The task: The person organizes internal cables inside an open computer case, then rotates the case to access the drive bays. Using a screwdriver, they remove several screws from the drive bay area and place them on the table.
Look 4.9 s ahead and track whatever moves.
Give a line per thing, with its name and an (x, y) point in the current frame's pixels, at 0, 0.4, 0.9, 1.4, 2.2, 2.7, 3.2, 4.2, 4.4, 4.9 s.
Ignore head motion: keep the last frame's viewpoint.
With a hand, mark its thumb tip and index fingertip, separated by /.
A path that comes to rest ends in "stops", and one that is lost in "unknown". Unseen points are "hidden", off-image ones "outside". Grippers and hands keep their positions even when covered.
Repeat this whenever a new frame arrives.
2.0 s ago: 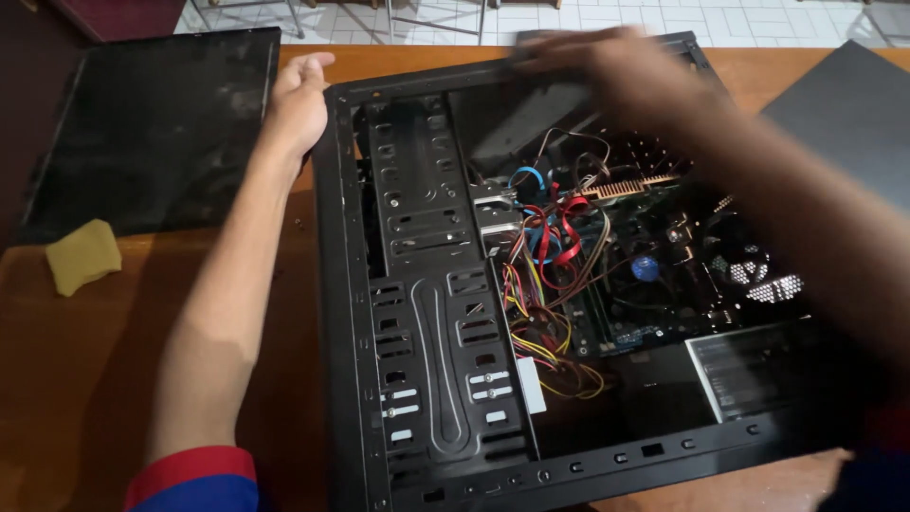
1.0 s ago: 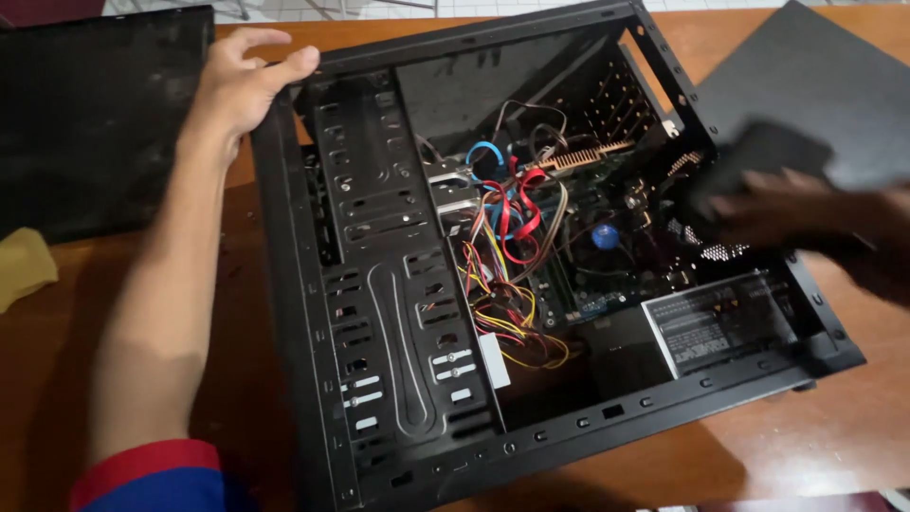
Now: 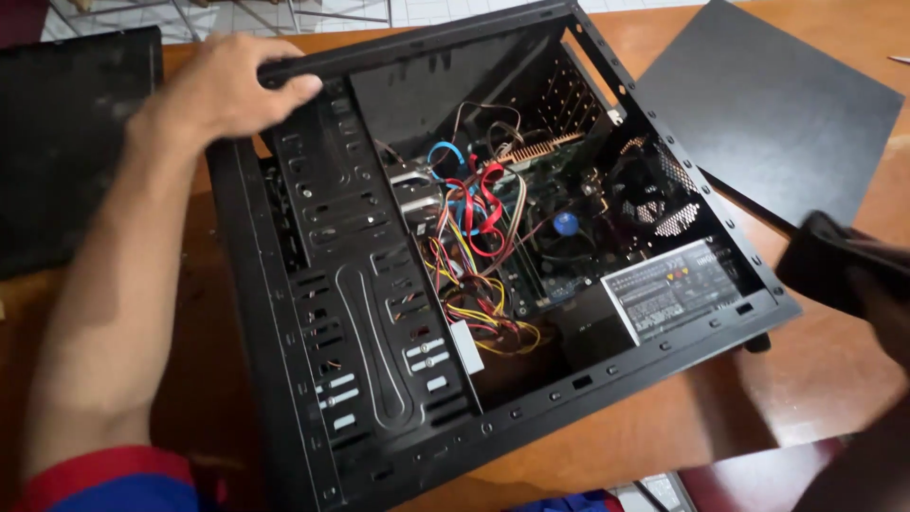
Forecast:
open black computer case: (483, 242) (475, 242) (485, 248) (489, 244) (483, 218) (512, 248) (509, 243) (509, 242) (510, 251) (512, 251)
dark grey mouse pad: (839, 267) (851, 280) (823, 382) outside stops
black and yellow screwdriver: hidden hidden hidden (832, 456) (779, 161) (730, 50) (748, 33) (756, 31) stops
left hand: (315, 83)/(300, 57) (307, 78)/(286, 50) (312, 75)/(292, 55) (318, 71)/(287, 61) (222, 192)/(195, 288) (273, 216)/(175, 179) (297, 108)/(253, 59) (243, 74)/(251, 91) (323, 106)/(276, 73) (330, 124)/(272, 72)
right hand: (848, 267)/(834, 242) (805, 285)/(898, 278) (731, 358)/(728, 340) (828, 434)/(818, 428) (750, 157)/(738, 159) (711, 57)/(706, 65) (721, 56)/(716, 63) stops

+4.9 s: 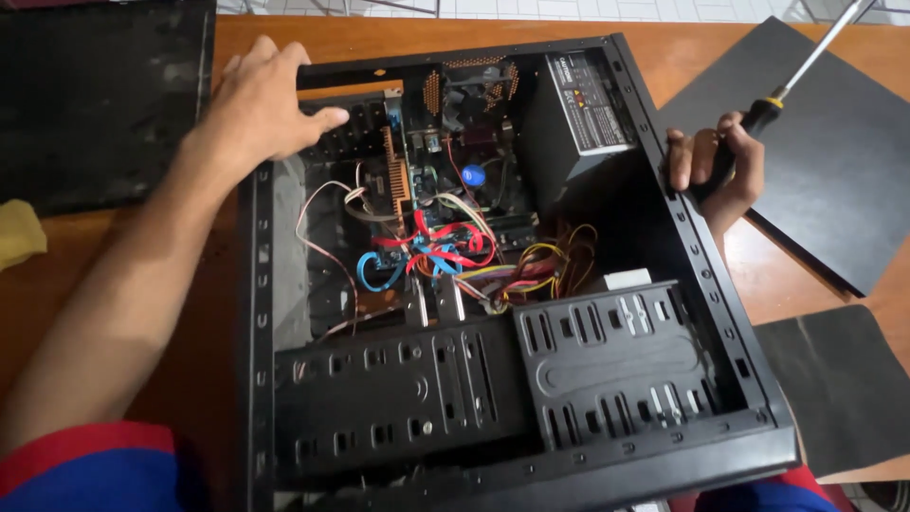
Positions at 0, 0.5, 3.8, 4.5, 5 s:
open black computer case: (491, 270) (478, 273) (462, 273) stops
black and yellow screwdriver: (765, 111) (761, 114) (757, 257) (764, 263) (779, 194)
left hand: (343, 118)/(302, 61) (605, 199)/(626, 142) (578, 297)/(638, 288) (582, 302)/(640, 294) (589, 304)/(653, 283)
right hand: (729, 130)/(725, 134) (728, 132)/(721, 138) (822, 222)/(791, 208) (840, 226)/(794, 208) (798, 185)/(890, 87)

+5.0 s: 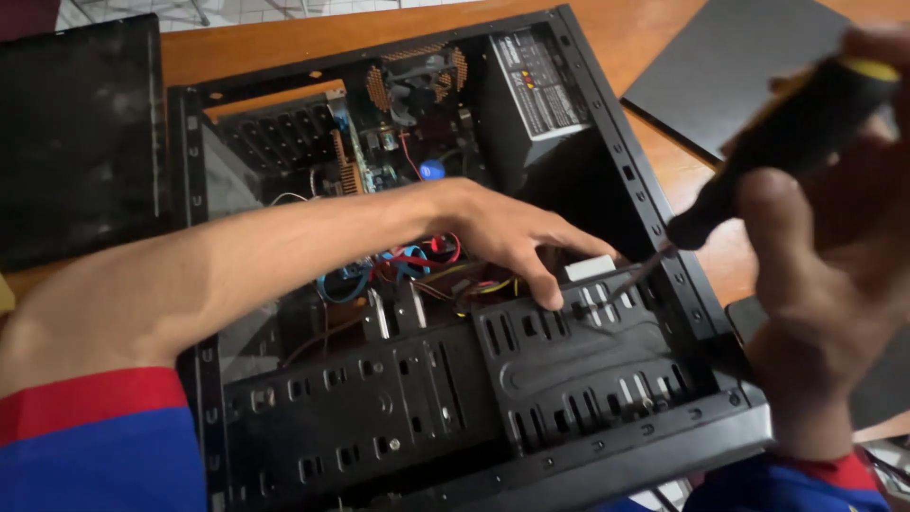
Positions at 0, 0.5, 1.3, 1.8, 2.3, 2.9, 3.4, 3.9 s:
black and yellow screwdriver: (739, 178) (756, 237) (760, 221) (760, 217) (770, 221) (776, 204) (770, 210) (783, 238)
left hand: (557, 306)/(627, 271) (556, 304)/(615, 271) (558, 308)/(624, 271) (560, 305)/(619, 267) (563, 312)/(628, 270) (608, 330)/(618, 309) (607, 316)/(617, 312) (606, 315)/(616, 310)
right hand: (758, 167)/(849, 50) (767, 247)/(873, 154) (840, 195)/(887, 96) (900, 193)/(875, 142) (842, 218)/(884, 111) outside/(900, 109) outside/(894, 128) (838, 246)/(901, 180)

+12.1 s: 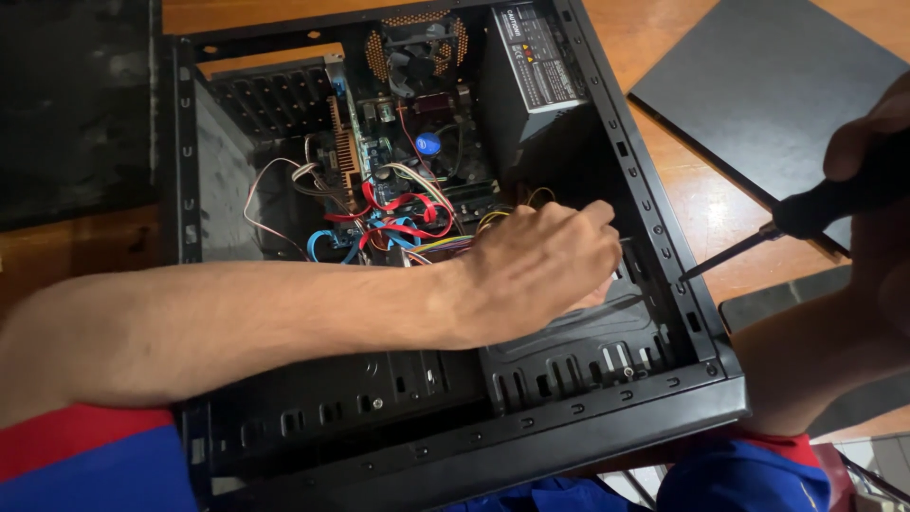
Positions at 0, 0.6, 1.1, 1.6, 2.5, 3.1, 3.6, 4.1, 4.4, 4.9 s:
black and yellow screwdriver: (810, 213) hidden hidden (809, 197) (743, 156) (727, 157) (723, 158) (721, 178) (727, 173) (724, 190)
left hand: (607, 255)/(572, 275) (604, 290)/(565, 267) (597, 257)/(581, 273) (571, 163)/(537, 202) (125, 274)/(117, 267) (142, 260)/(128, 261) (133, 262)/(120, 261) (46, 319)/(46, 319) (482, 230)/(537, 162) (547, 253)/(607, 240)

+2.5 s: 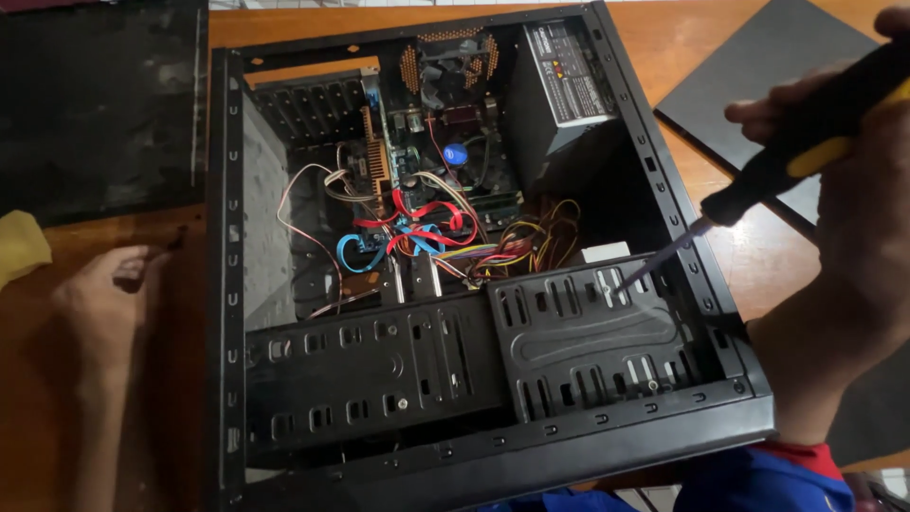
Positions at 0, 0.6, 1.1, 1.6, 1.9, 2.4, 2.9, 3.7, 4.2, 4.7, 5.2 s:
black and yellow screwdriver: (768, 174) (752, 173) (748, 175) (746, 194) (752, 189) (749, 205) (758, 199) (757, 203) (750, 180) (755, 182) (764, 215)
left hand: (160, 268)/(153, 261) (177, 256)/(163, 257) (168, 257)/(156, 256) (96, 305)/(96, 306) (507, 237)/(562, 173) (568, 263)/(628, 252) (579, 264)/(632, 240) (549, 248)/(633, 242) (577, 286)/(631, 232) (575, 282)/(631, 237) (584, 282)/(632, 234)
right hand: (897, 100)/(868, 23) (870, 104)/(845, 36) (868, 108)/(845, 36) (800, 137)/(803, 105) (789, 178)/(866, 67) (765, 206)/(819, 130) (795, 215)/(863, 106) (783, 185)/(859, 91) (788, 164)/(871, 71) outside/(844, 80) (836, 214)/(884, 93)

